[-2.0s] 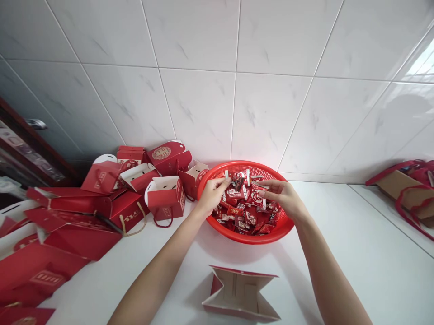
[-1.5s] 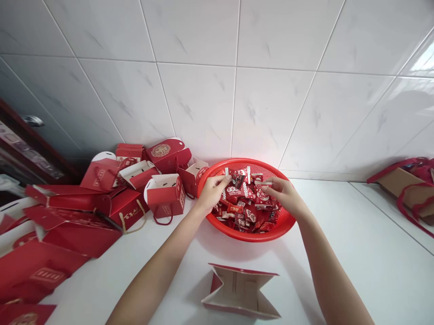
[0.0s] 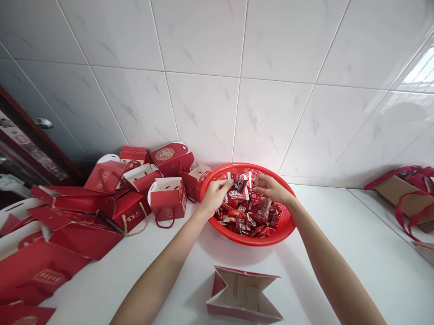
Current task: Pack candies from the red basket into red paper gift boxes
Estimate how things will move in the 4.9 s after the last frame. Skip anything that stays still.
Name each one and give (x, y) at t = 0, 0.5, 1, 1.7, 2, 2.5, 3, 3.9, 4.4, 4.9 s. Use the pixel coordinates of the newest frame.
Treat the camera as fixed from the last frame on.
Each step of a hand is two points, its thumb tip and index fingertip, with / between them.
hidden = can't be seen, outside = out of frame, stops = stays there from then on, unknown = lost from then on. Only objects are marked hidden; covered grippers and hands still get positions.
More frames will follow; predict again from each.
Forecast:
red paper gift bag with window: (243, 295) (243, 295) (243, 295) (243, 295) (243, 295) (248, 287) (248, 277) (242, 267) (246, 266) (246, 270)
red and white triangular candy packet: hidden hidden (269, 187) (264, 218) outside (251, 259) (246, 240) hidden hidden hidden
slim red candy packet: hidden hidden hidden (306, 222) (352, 308) (280, 249) (270, 235) (274, 233) (277, 233) (263, 239)
black and red candy packet: hidden hidden (242, 190) (231, 261) outside (211, 320) outside (203, 319) (209, 309) (210, 306)
red candy packet with checkered ends: hidden hidden hidden (206, 266) outside (188, 315) outside (182, 312) (188, 303) (189, 300)
left hand: (239, 179)/(230, 194) (239, 179)/(228, 194) (243, 182)/(232, 196) (229, 228)/(240, 207) (221, 297)/(236, 311) (224, 282)/(207, 298) (222, 294)/(221, 312) (215, 278)/(213, 295) (222, 271)/(219, 286) (220, 272)/(219, 286)
right hand: (249, 189)/(258, 188) (263, 181)/(261, 175) (269, 181)/(269, 177) (278, 218)/(276, 218) outside (264, 247)/(274, 258) (257, 236)/(268, 244) (270, 263)/(258, 276) (274, 204)/(240, 203) (251, 238)/(250, 241)

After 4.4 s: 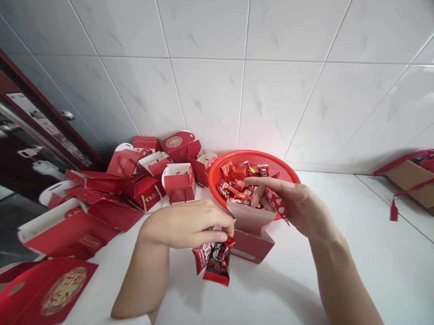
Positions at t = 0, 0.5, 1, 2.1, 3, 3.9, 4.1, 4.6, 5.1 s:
red paper gift bag with window: (250, 235) (250, 237) (250, 239) (244, 245) (244, 245) (246, 244) (243, 247) (237, 239) (236, 246)
slim red candy packet: (277, 203) (264, 209) (255, 229) hidden hidden hidden hidden hidden hidden
black and red candy packet: (219, 262) (220, 260) (219, 260) (250, 219) (265, 210) (254, 224) (256, 247) hidden hidden
red candy packet with checkered ends: (202, 256) (203, 255) (202, 255) (232, 222) (227, 212) (217, 250) (206, 263) (204, 264) (230, 219)
left hand: (229, 235)/(227, 247) (228, 236)/(227, 247) (227, 237)/(225, 247) (246, 199)/(251, 203) (227, 197)/(237, 203) (226, 232)/(219, 247) (217, 249)/(213, 258) (215, 251)/(213, 256) (242, 198)/(243, 207)
right hand: (275, 179)/(244, 180) (254, 208)/(253, 211) (263, 219)/(262, 241) (251, 225)/(251, 214) (270, 213)/(263, 204) (264, 226)/(256, 233) (269, 243)/(257, 250) (246, 237)/(245, 252) (241, 225)/(241, 223)

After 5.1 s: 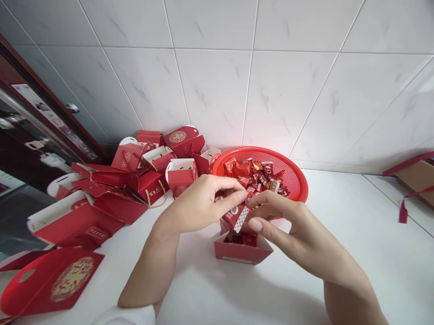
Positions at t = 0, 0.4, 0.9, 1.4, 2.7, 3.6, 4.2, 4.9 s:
red paper gift bag with window: (242, 246) (242, 246) (242, 246) (244, 245) (240, 234) (236, 208) (219, 175) (234, 176)
red candy packet with checkered ends: (235, 216) (253, 198) (265, 225) hidden hidden hidden hidden hidden
left hand: (247, 195)/(248, 205) (246, 181)/(250, 182) (237, 224)/(233, 236) unknown
right hand: (247, 222)/(247, 221) (258, 200)/(267, 195) (281, 224)/(280, 217) (267, 227)/(259, 242) (264, 232)/(251, 238) (262, 195)/(256, 169) (269, 184)/(264, 159) (271, 177)/(265, 160)

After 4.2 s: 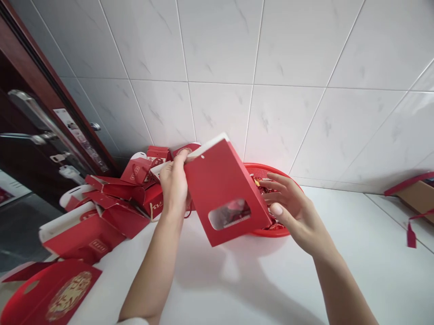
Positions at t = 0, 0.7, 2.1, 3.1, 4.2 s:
red paper gift bag with window: (224, 191) (237, 192) (253, 211) (259, 211) (265, 227)
left hand: (198, 152)/(206, 164) (217, 160)/(213, 179) (231, 164)/(235, 179) (249, 184)/(251, 180) (249, 182)/(252, 182)
right hand: (269, 201)/(265, 177) (271, 194)/(266, 178) (267, 192)/(259, 184) (276, 187)/(270, 179) (277, 184)/(272, 177)

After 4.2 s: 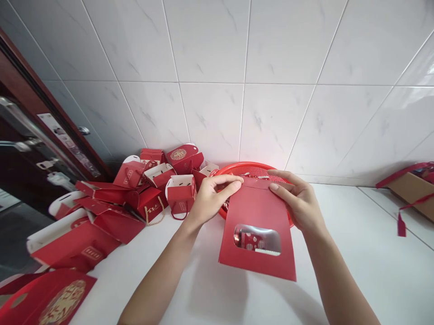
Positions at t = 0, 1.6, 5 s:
red paper gift bag with window: (258, 226) (270, 195) hidden
red gift box with gold round emblem: (47, 301) (47, 301) (66, 306)
left hand: (242, 182)/(245, 181) (264, 198)/(254, 167) outside

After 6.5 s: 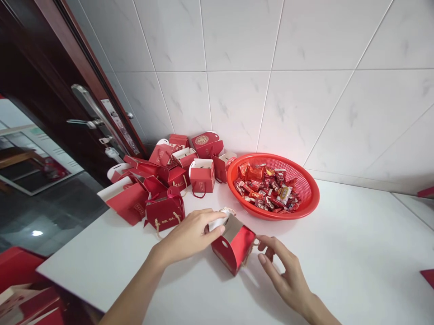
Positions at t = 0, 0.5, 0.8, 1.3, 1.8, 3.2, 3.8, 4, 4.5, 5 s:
red gift box with gold round emblem: (234, 243) (240, 241) (242, 238) (240, 230) (242, 237) (250, 239) stops
left hand: (224, 226)/(230, 221) (236, 236)/(235, 211) (233, 209)/(236, 210) (223, 196)/(228, 198) (229, 225)/(237, 232) (247, 249)/(249, 213) (256, 206)/(262, 193) (254, 216)/(267, 200) (257, 208)/(266, 200) (261, 188)/(269, 182)
right hand: (262, 253)/(254, 239) (238, 240)/(241, 223) (249, 240)/(253, 229) (267, 234)/(263, 232) (269, 244)/(265, 239) (266, 238)/(265, 245) (272, 191)/(271, 195) (272, 192)/(272, 196) (274, 191)/(273, 195) (270, 189)/(271, 188)

